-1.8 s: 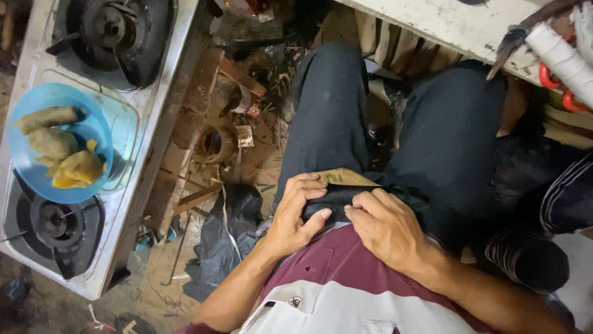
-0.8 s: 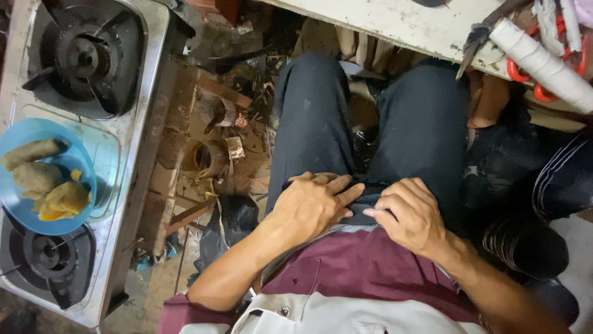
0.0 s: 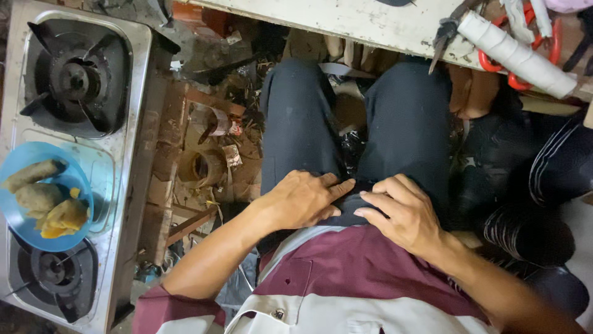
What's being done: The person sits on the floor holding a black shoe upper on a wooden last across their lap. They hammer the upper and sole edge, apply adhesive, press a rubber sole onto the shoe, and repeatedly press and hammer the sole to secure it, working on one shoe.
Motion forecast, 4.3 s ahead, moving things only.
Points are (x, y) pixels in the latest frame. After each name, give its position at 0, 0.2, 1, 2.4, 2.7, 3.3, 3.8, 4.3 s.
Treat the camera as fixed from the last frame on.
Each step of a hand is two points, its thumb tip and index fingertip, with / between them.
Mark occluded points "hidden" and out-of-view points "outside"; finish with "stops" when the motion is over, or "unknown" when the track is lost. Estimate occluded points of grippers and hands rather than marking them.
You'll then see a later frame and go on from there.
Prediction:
black shoe on a wooden last: (350, 204) (352, 204) (358, 202) (366, 212) (358, 219) (339, 220) (355, 195) (359, 173)
left hand: (337, 215)/(351, 181) (340, 213)/(355, 180) (337, 217)/(354, 186) (354, 224)/(373, 188) (356, 226)/(371, 195) (350, 242)/(364, 214) (337, 192)/(346, 160) (360, 167)/(328, 91)
right hand: (360, 214)/(366, 196) (360, 212)/(370, 205) (363, 207)/(371, 184) (375, 222)/(384, 214) (371, 221)/(380, 217) (368, 239)/(376, 221) (405, 205)/(386, 163) (371, 200)/(388, 161)

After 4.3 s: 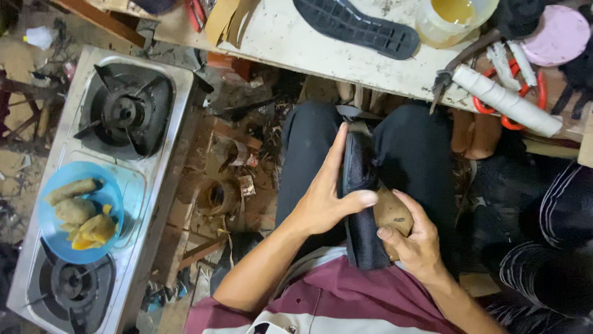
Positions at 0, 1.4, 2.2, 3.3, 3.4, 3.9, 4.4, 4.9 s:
black shoe on a wooden last: (369, 202) (357, 215) (366, 208) (364, 208) (355, 210) (364, 210) (372, 226) (371, 226)
hammer with white wrapped handle: (488, 91) (488, 91) (488, 91) (488, 91) (488, 91) (486, 104) (438, 238) (437, 221)
left hand: (370, 194)/(340, 126) (332, 181)/(322, 157) (351, 197)/(343, 164) (347, 170)/(342, 154) (342, 158)/(338, 145) (343, 144)/(359, 137) (373, 156)/(382, 159) (379, 162)/(377, 163)
right hand: (380, 230)/(396, 193) (373, 246)/(379, 207) (373, 218)/(383, 188) (409, 167)/(418, 150) (433, 136)/(447, 120) (477, 120)/(491, 88) (407, 223)/(404, 207) (411, 207)/(403, 195)

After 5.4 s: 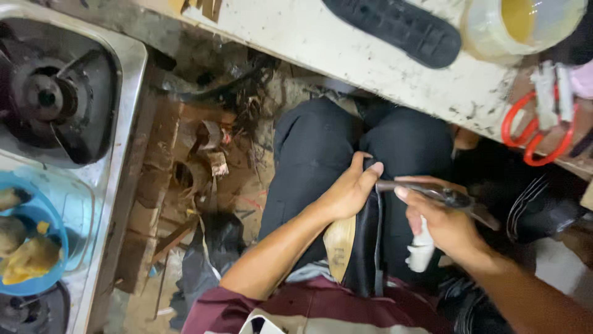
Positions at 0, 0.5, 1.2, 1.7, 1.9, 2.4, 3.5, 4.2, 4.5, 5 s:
black shoe on a wooden last: (359, 230) (356, 220) (360, 222) (362, 215) (388, 215) (399, 265) (361, 180) (360, 191) (359, 194) (356, 195)
hammer with white wrapped handle: (428, 213) (425, 222) (432, 212) (439, 203) (469, 260) (500, 276) (416, 322) (430, 266) (430, 249) (416, 205)
left hand: (378, 164)/(372, 158) (385, 193)/(370, 146) (392, 213)/(372, 160) (400, 209)/(386, 151) (405, 238)/(400, 182) (409, 286)/(417, 234) (349, 187)/(368, 190) (346, 204)/(353, 183) (346, 208)/(353, 186) (340, 208)/(358, 197)
right hand: (404, 193)/(398, 185) (413, 195)/(402, 182) (411, 192)/(403, 182) (421, 182)/(408, 166) (428, 239)/(425, 210) (443, 262)/(433, 235) (387, 284)/(395, 270) (395, 246)/(398, 229) (399, 232)/(398, 221) (403, 183)/(403, 170)

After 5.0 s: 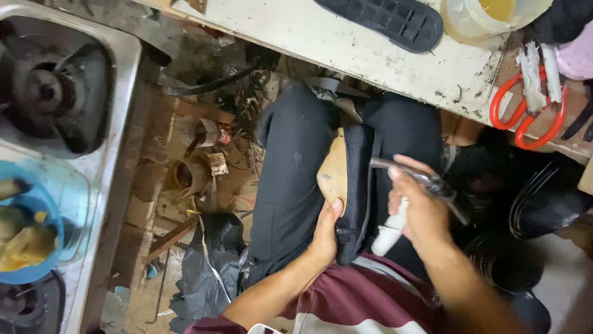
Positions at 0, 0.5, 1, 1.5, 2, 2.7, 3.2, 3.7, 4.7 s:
black shoe on a wooden last: (350, 190) (353, 191) (353, 211) (358, 207) (359, 205) (356, 208) (358, 203) (357, 249) (345, 219)
hammer with white wrapped handle: (410, 197) (428, 216) (395, 239) (432, 223) (454, 212) (458, 198) (459, 178) (474, 279) (410, 274)
left hand: (334, 203)/(354, 193) (326, 212)/(373, 195) (339, 177)/(344, 147) (361, 167)/(362, 152) (365, 177)/(367, 155) (368, 175)/(365, 157) (371, 179)/(368, 154) (358, 282)/(365, 235) (299, 224)/(329, 218)
right hand: (397, 176)/(397, 164) (412, 197)/(417, 174) (366, 234)/(380, 194) (411, 201)/(402, 188) (424, 204)/(413, 188) (416, 196)/(408, 178) (417, 175)/(405, 162) (419, 278)/(408, 250) (371, 289)/(385, 267)

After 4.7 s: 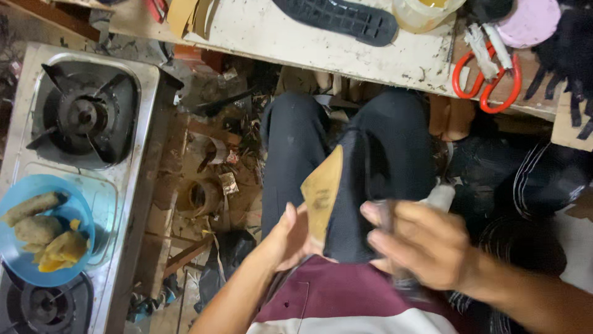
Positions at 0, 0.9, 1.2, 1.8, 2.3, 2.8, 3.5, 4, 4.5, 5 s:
black shoe on a wooden last: (341, 197) (354, 193) (356, 193) (353, 188) (349, 179) (359, 168) (356, 134) stops
hammer with white wrapped handle: (403, 232) (440, 223) (435, 227) (436, 255) (433, 261) (421, 262) (369, 159) (368, 164) (382, 162) (412, 190)
left hand: (301, 209)/(330, 207) (348, 216)/(355, 199) (350, 217)/(357, 203) (344, 208)/(356, 197) (342, 202)/(352, 190) (320, 201)/(314, 149) (316, 142)/(306, 126) (316, 133)/(306, 120) (320, 131)/(309, 119) (316, 133)/(308, 123)
right hand: (372, 256)/(377, 224) (405, 223)/(394, 212) (395, 228)/(388, 214) (395, 253)/(388, 234) (394, 253)/(389, 231) (401, 257)/(397, 229) (368, 176)/(379, 169) (369, 180)/(373, 149) (379, 181)/(385, 169) (385, 194)/(391, 185)

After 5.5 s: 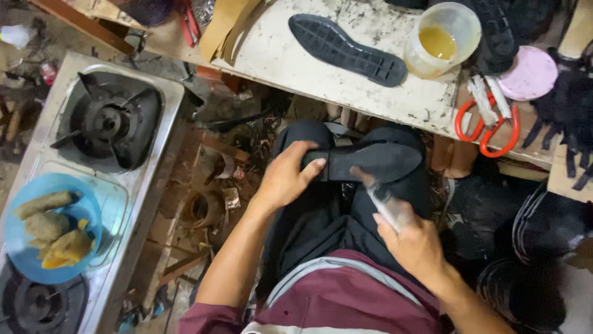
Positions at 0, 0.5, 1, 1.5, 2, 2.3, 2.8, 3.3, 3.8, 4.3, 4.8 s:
hammer with white wrapped handle: (385, 202) (484, 284) (399, 203) (508, 246) (389, 198) (413, 185) (511, 213) (444, 188) (468, 232) (403, 197) (443, 183)
left hand: (324, 163)/(315, 142) (342, 162)/(351, 134) (338, 161)/(347, 132) (336, 165)/(346, 136) (338, 166)/(346, 136) (353, 173)/(360, 130) (345, 167)/(356, 137) (351, 186)/(368, 127) (348, 183)/(364, 125) (350, 167)/(366, 130) (350, 173)/(366, 145)
right hand: (383, 223)/(393, 210) (428, 248)/(430, 225) (395, 222)/(401, 213) (444, 225)/(447, 211) (384, 222)/(391, 210) (410, 218)/(418, 202) (455, 215)/(461, 202) (430, 212)/(436, 205) (426, 224)/(428, 213) (399, 222)/(412, 217) (430, 205)/(438, 198)

